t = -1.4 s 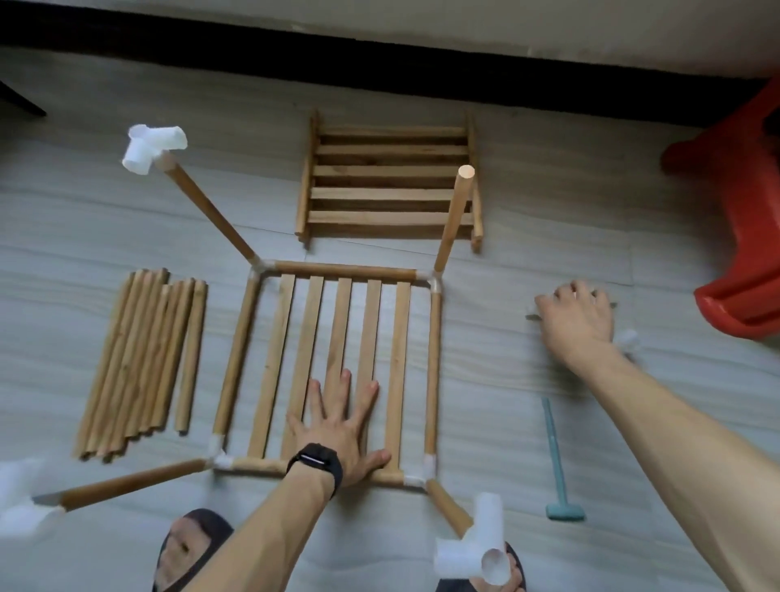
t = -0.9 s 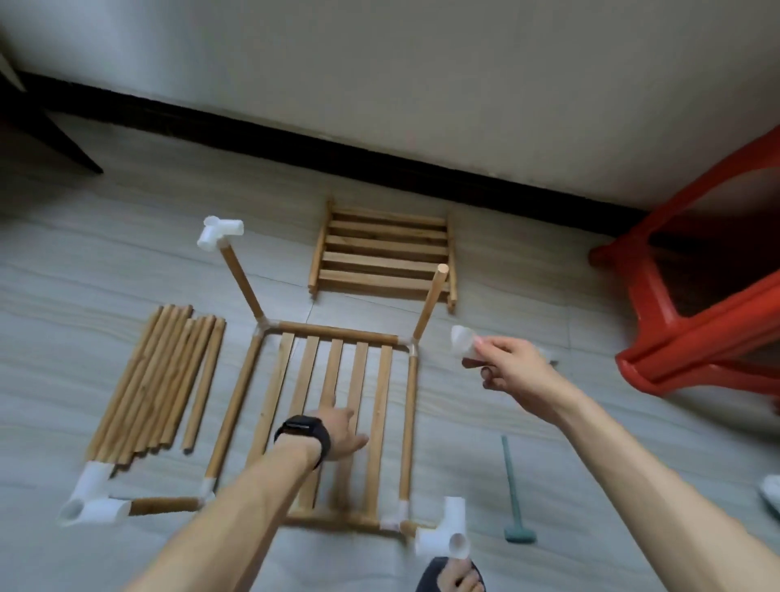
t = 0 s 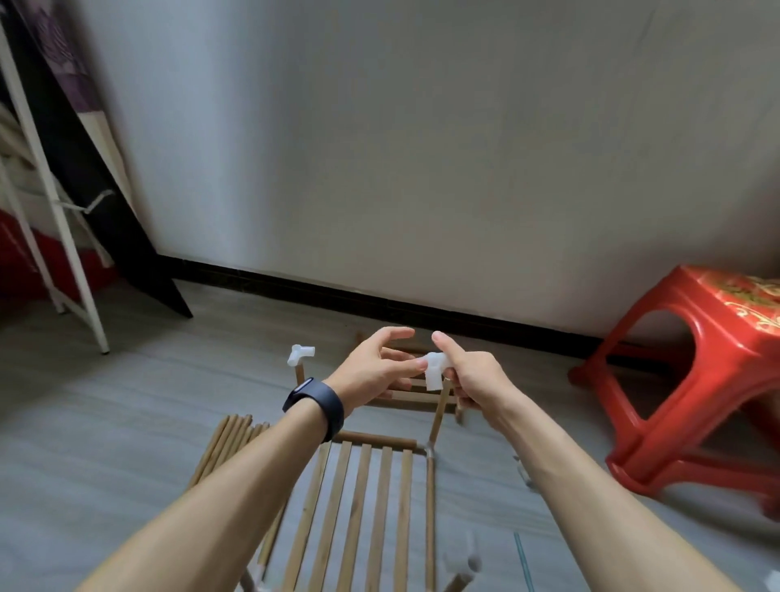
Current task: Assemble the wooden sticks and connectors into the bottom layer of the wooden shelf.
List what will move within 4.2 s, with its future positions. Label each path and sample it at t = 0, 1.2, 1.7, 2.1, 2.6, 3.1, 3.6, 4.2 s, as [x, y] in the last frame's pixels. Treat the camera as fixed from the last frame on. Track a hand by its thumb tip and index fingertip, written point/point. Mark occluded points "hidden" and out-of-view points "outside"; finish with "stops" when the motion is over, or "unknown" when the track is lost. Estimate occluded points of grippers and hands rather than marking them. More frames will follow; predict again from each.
white plastic corner connector: [436, 370] [418, 378] [463, 363] [452, 370] [443, 373] [443, 381] [439, 381] [439, 372]
left hand: [428, 360]/[419, 335] [405, 359]/[410, 359] [304, 345]/[293, 331] [299, 354]/[293, 341] [298, 354]/[297, 339] stops
right hand: [435, 331]/[449, 375] [419, 363]/[413, 367] [469, 360]/[462, 361] [458, 365]/[452, 365] [450, 363]/[447, 367] [448, 372]/[445, 375] [447, 368]/[442, 373] [433, 366]/[440, 373]

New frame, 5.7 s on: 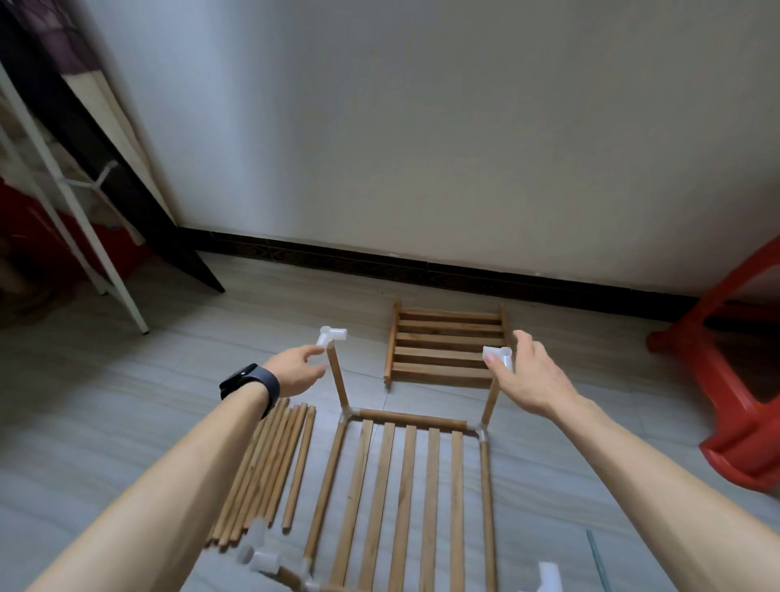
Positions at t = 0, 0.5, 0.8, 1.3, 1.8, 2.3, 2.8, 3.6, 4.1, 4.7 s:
white plastic corner connector: [500, 356] [511, 339] stops
round wooden stick: hidden [238, 461] [238, 461] [238, 461] [238, 461] [238, 461] [239, 448] [446, 472] [472, 571] [455, 552]
left hand: [324, 364]/[322, 347] [289, 521]/[294, 508] [313, 503]/[324, 500] [334, 479]/[341, 484] [335, 469]/[340, 469] [237, 510]/[220, 504] [234, 500]/[218, 506] [345, 478]/[351, 450] [323, 471]/[329, 484] [312, 473]/[317, 494]
right hand: [489, 352]/[516, 332] [502, 555]/[508, 532] [542, 515]/[542, 510] [549, 497]/[548, 522] [520, 481]/[533, 466] [372, 534]/[373, 493] [371, 533]/[375, 497] [381, 478]/[401, 464] [417, 551]/[425, 548] [399, 545]/[406, 538]

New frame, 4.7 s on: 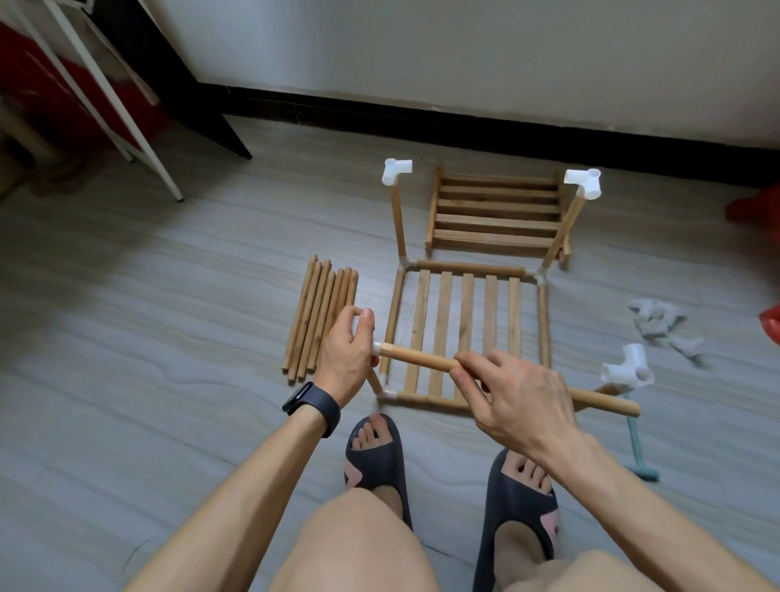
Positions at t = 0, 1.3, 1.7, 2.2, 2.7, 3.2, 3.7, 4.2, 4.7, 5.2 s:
white plastic corner connector: [585, 182] [585, 182] [585, 182] [585, 182] [585, 182] [585, 182] [585, 182] [585, 182] [585, 182] [517, 170]
wooden shelf frame with upright posts: [467, 336] [467, 336] [467, 336] [467, 336] [467, 336] [467, 336] [467, 336] [467, 336] [467, 336] [446, 351]
round wooden stick: [506, 378] [485, 366] [479, 365] [473, 356] [479, 357] [479, 357] [477, 357] [475, 356] [470, 357] [495, 380]
left hand: [366, 309]/[372, 327] [435, 308]/[431, 301] [586, 391]/[577, 370] [582, 373]/[580, 364] [443, 294]/[443, 279] [398, 322]/[396, 300] [373, 329]/[385, 311] [367, 320]/[383, 307] [363, 322]/[381, 308] [412, 387]/[413, 378]
right hand: [455, 366]/[458, 365] [628, 330]/[629, 330] [620, 344]/[612, 375] [623, 350]/[599, 376] [610, 355]/[594, 379] [601, 353]/[594, 378] [599, 356]/[604, 374] [621, 332]/[585, 367] [580, 360]/[587, 377] [578, 309]/[640, 331]

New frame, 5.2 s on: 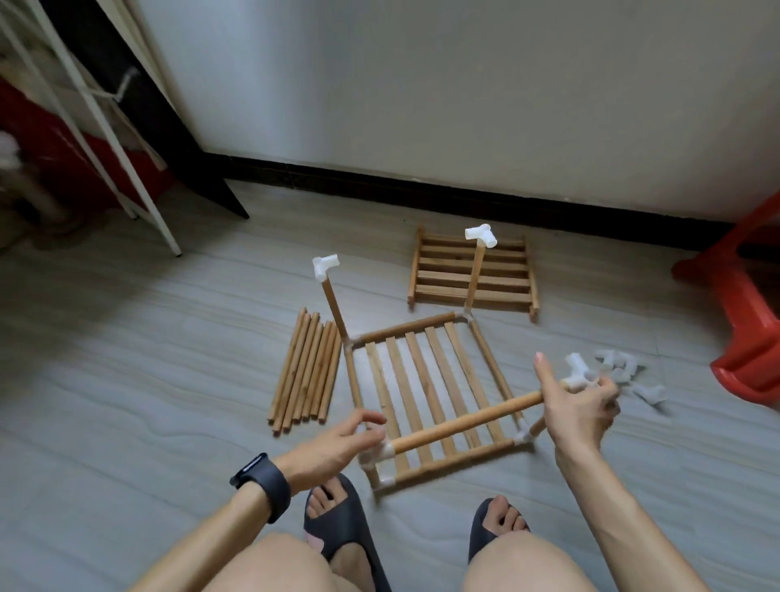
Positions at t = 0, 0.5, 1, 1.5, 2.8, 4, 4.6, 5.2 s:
white plastic corner connector: [481, 236] [421, 232] [367, 269] hidden [357, 386] [358, 390] [352, 397] [352, 397]
wooden shelf frame with upright posts: [427, 398] [428, 406] [448, 411] [445, 406] [447, 388] stops
round wooden stick: [467, 422] [546, 392] [573, 341] [557, 304] [458, 242] stops
round wooden stick: [286, 365] [286, 365] [286, 365] [286, 365] [286, 365] [286, 365] [286, 365] [288, 349]
left hand: [391, 430]/[393, 422] [316, 325]/[313, 305] [357, 367]/[361, 350] [356, 291]/[350, 287] [368, 366]/[367, 390] [371, 363]/[369, 386] [298, 399]/[280, 385] [284, 403]/[278, 408]
right hand: [536, 356]/[592, 376] [540, 360]/[558, 361] [572, 390]/[591, 372] [596, 337]/[590, 307] [575, 406]/[575, 431] [568, 400]/[574, 408] [425, 410]/[423, 382] [415, 430]/[418, 394]

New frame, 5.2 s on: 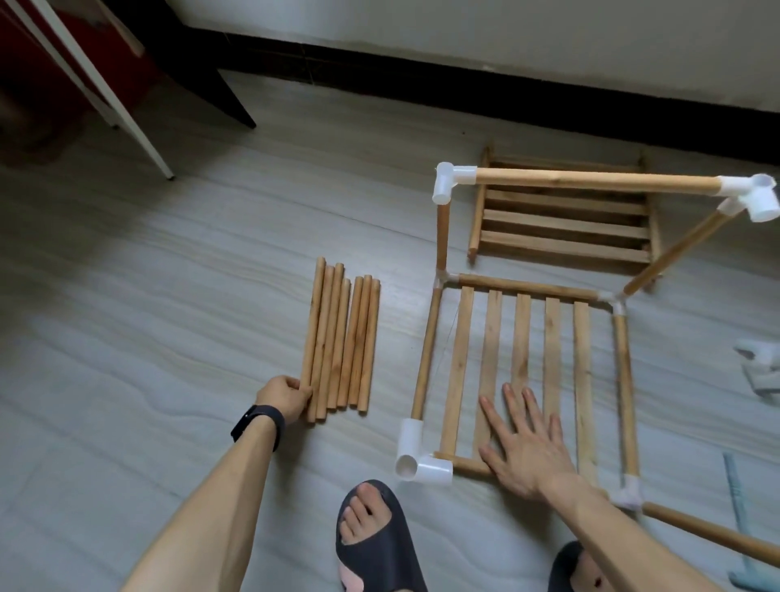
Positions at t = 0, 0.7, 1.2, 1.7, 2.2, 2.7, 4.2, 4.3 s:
white plastic corner connector: [417, 456] [417, 456] [434, 457] [425, 457] [400, 467] hidden [395, 460] [395, 460]
wooden shelf frame with upright posts: [520, 382] [520, 382] [520, 382] [520, 382] [511, 372] [509, 385] stops
round wooden stick: [595, 181] [595, 181] [595, 181] [595, 181] [547, 167] [564, 172] [564, 188] [564, 188]
round wooden stick: [312, 326] [716, 435] outside outside [664, 591] outside stops
left hand: [309, 387]/[303, 392] [416, 377]/[436, 342] [424, 407]/[435, 432] [427, 424]/[423, 433] [398, 412]/[396, 440] outside/[751, 456] [467, 397]/[448, 357] [434, 406]/[411, 379]
right hand: [481, 441]/[486, 392] [570, 414]/[539, 354] [665, 558]/[622, 494] [585, 530]/[545, 473] [546, 531]/[516, 470] outside outside outside

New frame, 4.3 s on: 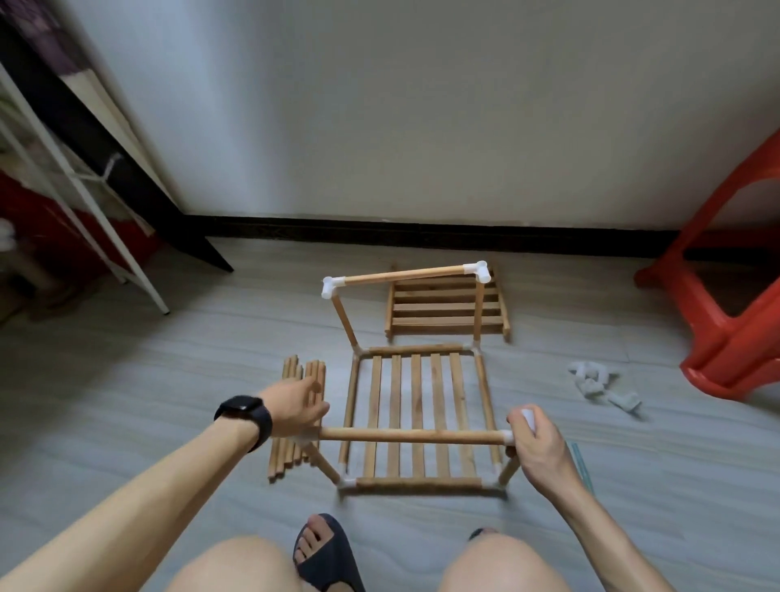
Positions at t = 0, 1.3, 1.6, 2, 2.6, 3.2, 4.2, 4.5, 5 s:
round wooden stick: [411, 436] [394, 449] [396, 447] [396, 452] [398, 452] [402, 456] hidden hidden hidden
slatted wooden panel: [447, 298] [447, 298] [447, 298] [447, 298] [447, 298] [447, 298] [447, 298] [444, 295] [443, 282]
left hand: [328, 400]/[320, 394] [305, 422]/[310, 431] [304, 422]/[308, 432] [304, 430]/[313, 422] [303, 438]/[320, 420] [327, 417]/[323, 389] [469, 275]/[469, 261] stops
right hand: [514, 412]/[512, 431] [492, 426]/[494, 439] [490, 420]/[491, 432] [485, 416]/[489, 427] [482, 429]/[487, 413] [473, 429]/[475, 408] [507, 313]/[528, 313] [507, 327]/[512, 319] [499, 263]/[494, 287]

